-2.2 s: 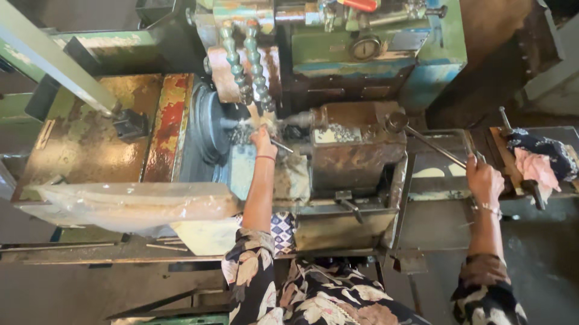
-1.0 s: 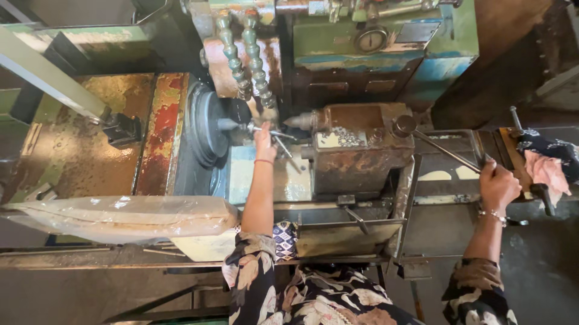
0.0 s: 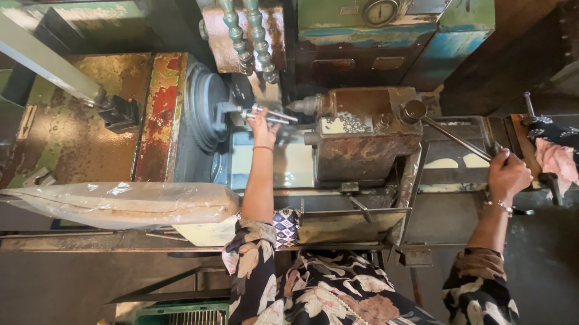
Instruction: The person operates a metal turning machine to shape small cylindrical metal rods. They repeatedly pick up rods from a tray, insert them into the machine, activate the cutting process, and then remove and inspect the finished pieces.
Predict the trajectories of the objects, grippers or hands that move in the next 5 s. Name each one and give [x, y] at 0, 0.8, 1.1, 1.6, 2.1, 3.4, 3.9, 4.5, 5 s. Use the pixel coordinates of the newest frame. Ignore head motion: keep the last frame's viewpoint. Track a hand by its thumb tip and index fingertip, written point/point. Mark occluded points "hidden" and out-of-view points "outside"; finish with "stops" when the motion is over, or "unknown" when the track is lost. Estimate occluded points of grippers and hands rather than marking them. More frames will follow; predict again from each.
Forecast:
small steel rod: [269, 118] [264, 114] [264, 113] [263, 111] [263, 113] outside outside outside outside
small steel rod: [277, 115] [267, 109] [267, 108] [266, 106] [267, 107] hidden hidden hidden hidden
metal ring clamp (lathe dog): [245, 114] [243, 112] [243, 110] [241, 110] [241, 110] outside outside outside [261, 296]
metal ring clamp (lathe dog): [256, 108] [237, 110] [237, 108] [235, 109] [235, 109] hidden hidden hidden hidden
left hand: [267, 100]/[257, 101] [264, 101]/[241, 98] [263, 100]/[241, 97] [259, 97]/[238, 97] [257, 95]/[241, 98] [191, 317]/outside outside outside outside/[188, 318]
right hand: [507, 149]/[503, 153] [507, 148]/[502, 150] [505, 146]/[502, 154] [497, 158]/[494, 172] [508, 165]/[500, 171] [212, 315]/[216, 324] [200, 322]/outside outside [269, 301]/[271, 290]

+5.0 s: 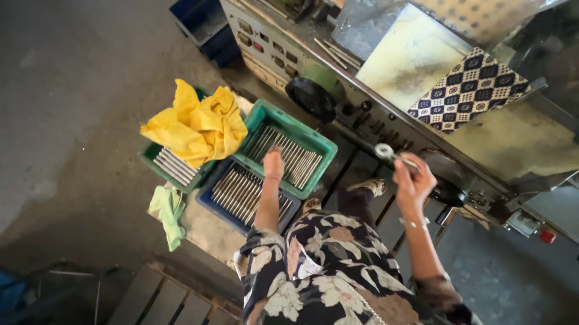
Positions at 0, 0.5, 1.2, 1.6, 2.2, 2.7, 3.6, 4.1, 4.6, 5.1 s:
small steel rod: hidden hidden hidden hidden hidden [280, 209] [333, 160] [340, 177] [340, 165] [347, 163]
metal ring clamp (lathe dog): [390, 154] [414, 193] [406, 194] [396, 186] [377, 186] [382, 190] [341, 155] [345, 176] [348, 168] [356, 169]
left hand: [280, 150]/[285, 141] [276, 152]/[275, 156] [272, 154]/[270, 145] [276, 180]/[272, 188] [286, 209]/[282, 212] [286, 204]/[278, 207] [338, 162]/[333, 143] [348, 184]/[343, 169] [356, 168]/[352, 169] [363, 167]/[359, 169]
right hand: [398, 161]/[403, 155] [420, 200]/[425, 195] [412, 202]/[416, 197] [405, 192]/[406, 188] [386, 191]/[386, 186] [388, 195]/[389, 191] [354, 161]/[353, 155] [358, 160]/[356, 179] [355, 178]/[366, 173] [363, 187]/[368, 182]

